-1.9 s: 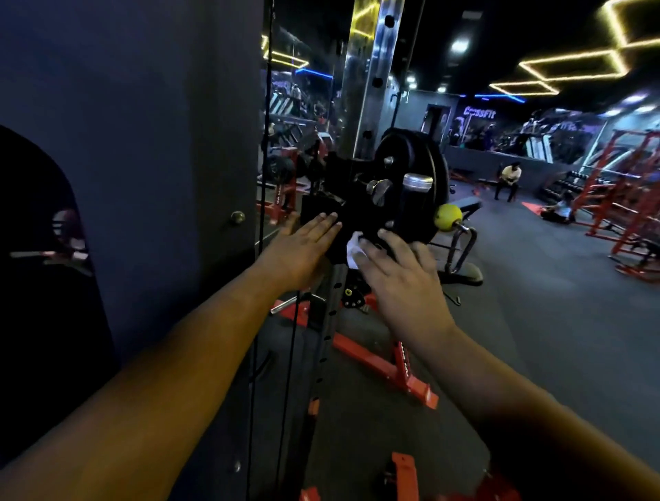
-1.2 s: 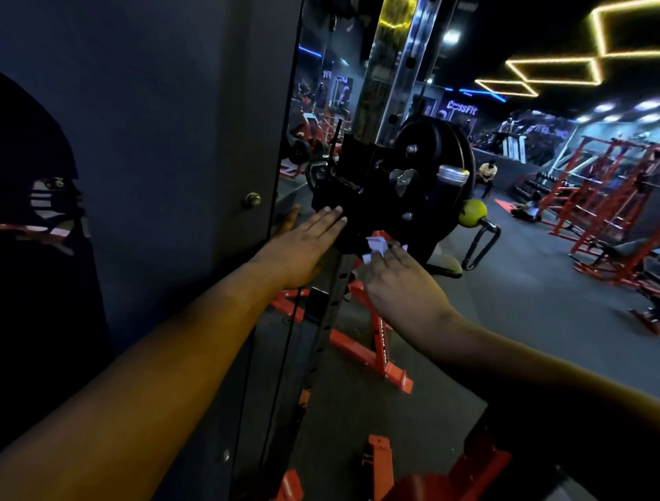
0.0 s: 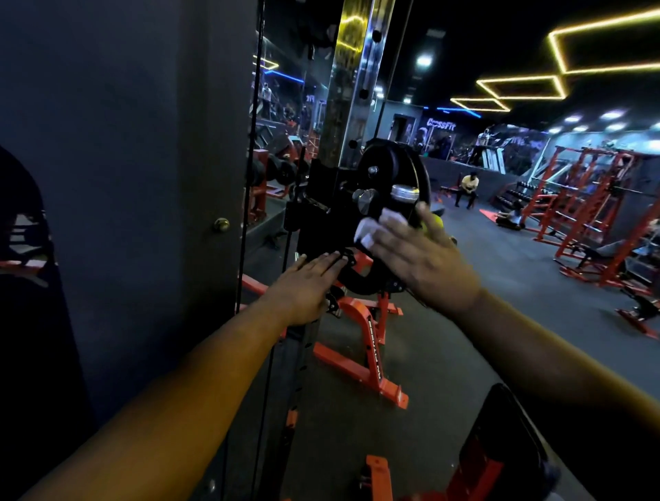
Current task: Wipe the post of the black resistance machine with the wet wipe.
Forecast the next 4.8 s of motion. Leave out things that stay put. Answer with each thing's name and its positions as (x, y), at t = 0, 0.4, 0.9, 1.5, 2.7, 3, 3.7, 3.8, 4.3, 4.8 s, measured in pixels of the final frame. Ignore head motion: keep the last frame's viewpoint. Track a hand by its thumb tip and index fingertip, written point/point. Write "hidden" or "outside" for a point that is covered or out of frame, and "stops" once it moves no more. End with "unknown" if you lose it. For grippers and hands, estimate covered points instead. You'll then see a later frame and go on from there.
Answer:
white wet wipe: (375, 226) (373, 242) (415, 223) (404, 225) (357, 268) (373, 299) (393, 265) (343, 255) (341, 277) (387, 231)
left hand: (330, 299)/(343, 253) (347, 288)/(352, 261) (362, 274)/(368, 272) (368, 274)/(366, 263) (338, 307)/(337, 270) (339, 306)/(342, 268) (334, 303)/(336, 265) (327, 296)/(328, 259) (319, 297)/(325, 256) (345, 319)/(350, 265)
right hand: (397, 249)/(376, 230) (396, 260)/(374, 245) (423, 250)/(422, 220) (410, 241)/(414, 209) (356, 291)/(352, 271) (382, 296)/(373, 285) (410, 282)/(401, 254) (359, 276)/(345, 248) (347, 297)/(345, 279) (394, 253)/(377, 238)

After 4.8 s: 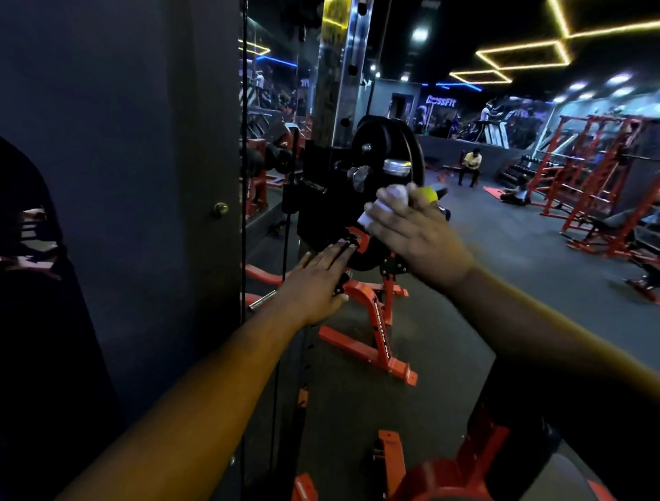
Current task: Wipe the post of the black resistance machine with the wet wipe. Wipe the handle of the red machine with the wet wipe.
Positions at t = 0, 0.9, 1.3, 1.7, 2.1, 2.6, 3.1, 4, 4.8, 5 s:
white wet wipe: (382, 206) (451, 380) (464, 359) (429, 299) (391, 238) (361, 213) (334, 196) (304, 167) stops
left hand: (347, 295)/(349, 242) (424, 392)/(414, 355) (455, 373)/(441, 340) (417, 319)/(408, 297) (381, 249)/(373, 236) (355, 216)/(346, 205) (326, 197)/(319, 188) (299, 172)/(295, 169) stops
right hand: (390, 226)/(372, 213) (455, 386)/(452, 382) (477, 358)/(466, 357) (429, 297)/(427, 297) (396, 241)/(392, 239) (366, 214)/(363, 212) (337, 198)/(337, 197) (310, 168)/(305, 164) stops

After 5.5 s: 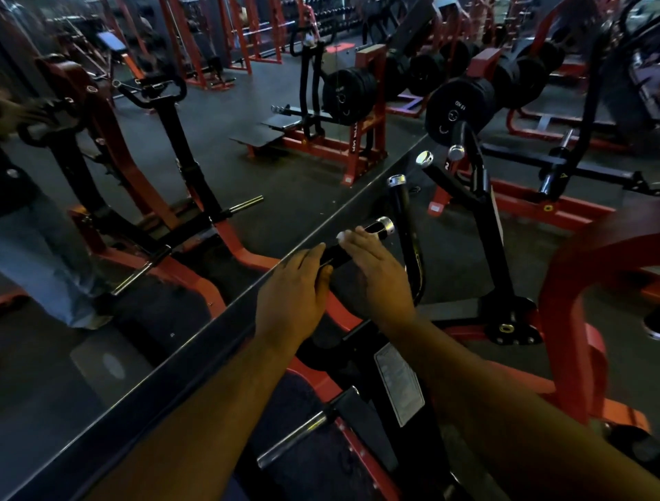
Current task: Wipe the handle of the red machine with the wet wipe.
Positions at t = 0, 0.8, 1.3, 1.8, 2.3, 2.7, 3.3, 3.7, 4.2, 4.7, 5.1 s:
white wet wipe: (342, 238) (357, 236) (327, 240) (316, 248) (295, 259) (301, 257) (316, 316) (331, 358) (348, 353) (418, 216) (396, 214)
left hand: (326, 266)/(317, 245) (325, 272)/(320, 248) (323, 277)/(320, 247) (314, 285)/(312, 254) (307, 298)/(295, 258) (287, 332)/(273, 286) (323, 272)/(321, 240) (319, 272)/(318, 245) (319, 273)/(316, 247) (372, 248)/(346, 237) (374, 242)/(344, 240)
right hand: (349, 262)/(343, 239) (350, 271)/(353, 241) (326, 269)/(331, 241) (343, 269)/(317, 241) (310, 289)/(304, 260) (323, 279)/(304, 253) (334, 347)/(322, 316) (347, 388)/(336, 357) (359, 357)/(348, 336) (427, 214)/(422, 205) (414, 239)/(396, 218)

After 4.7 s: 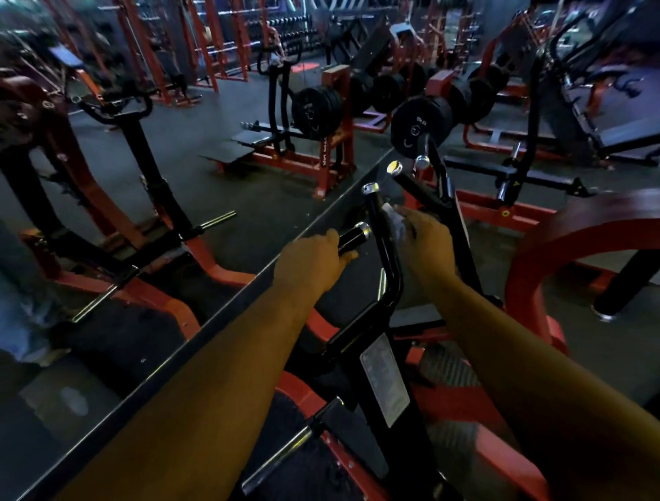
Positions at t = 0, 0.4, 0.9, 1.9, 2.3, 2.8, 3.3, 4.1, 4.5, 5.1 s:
white wet wipe: (393, 219) (372, 219) (362, 195) (387, 242) (383, 207) (400, 289) (394, 278) (398, 245) (400, 215) (408, 289)
right hand: (401, 217)/(396, 208) (391, 241)/(372, 223) (382, 208)/(360, 193) (399, 269)/(384, 246) (397, 226)/(385, 206) (414, 327)/(388, 296) (414, 325)/(388, 287) (404, 262)/(398, 248) (410, 214)/(403, 203) (408, 286)/(397, 287)

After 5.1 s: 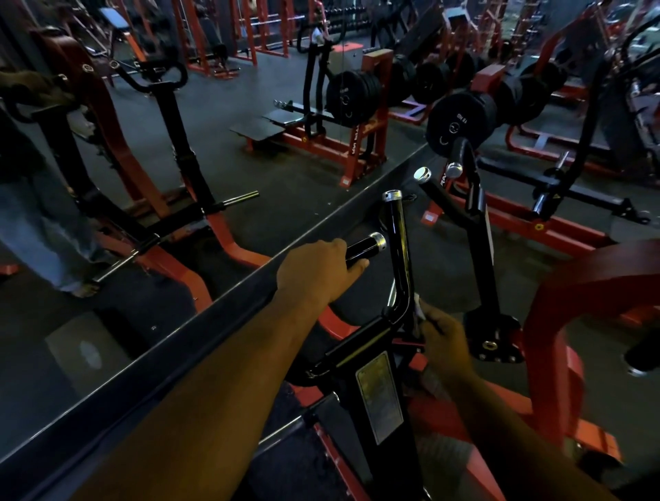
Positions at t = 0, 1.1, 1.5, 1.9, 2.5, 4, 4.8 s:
white wet wipe: (418, 309) (384, 301) (399, 262) (391, 243) (388, 206) (407, 217) (416, 303)
right hand: (417, 306)/(406, 304) (411, 339)/(385, 305) (421, 276)/(408, 258) (414, 273)/(393, 245) (403, 234)/(389, 210) (406, 224)/(393, 225) (403, 326)/(391, 324)

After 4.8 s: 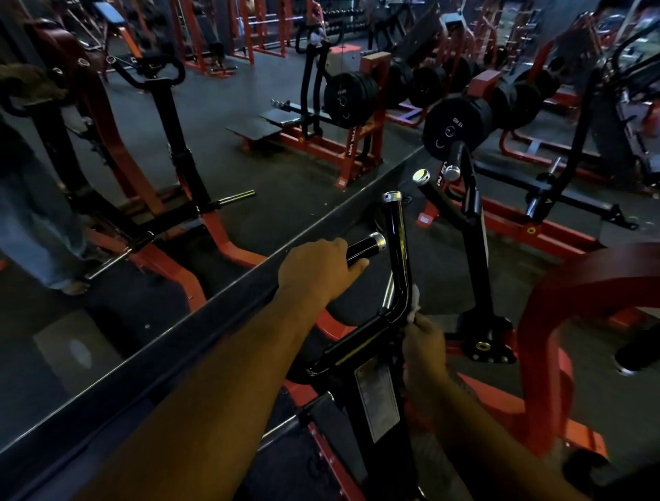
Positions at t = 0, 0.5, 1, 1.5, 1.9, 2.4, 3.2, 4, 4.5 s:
white wet wipe: (414, 303) (397, 287) (395, 291) (388, 220) (396, 278) (386, 218) (389, 208) (405, 218) (406, 236)
right hand: (401, 325)/(389, 324) (408, 329)/(394, 299) (401, 320)/(384, 304) (413, 224)/(392, 204) (418, 311)/(392, 297) (411, 237)/(387, 218) (402, 222)/(390, 206) (408, 225)/(399, 211) (409, 244)/(402, 248)

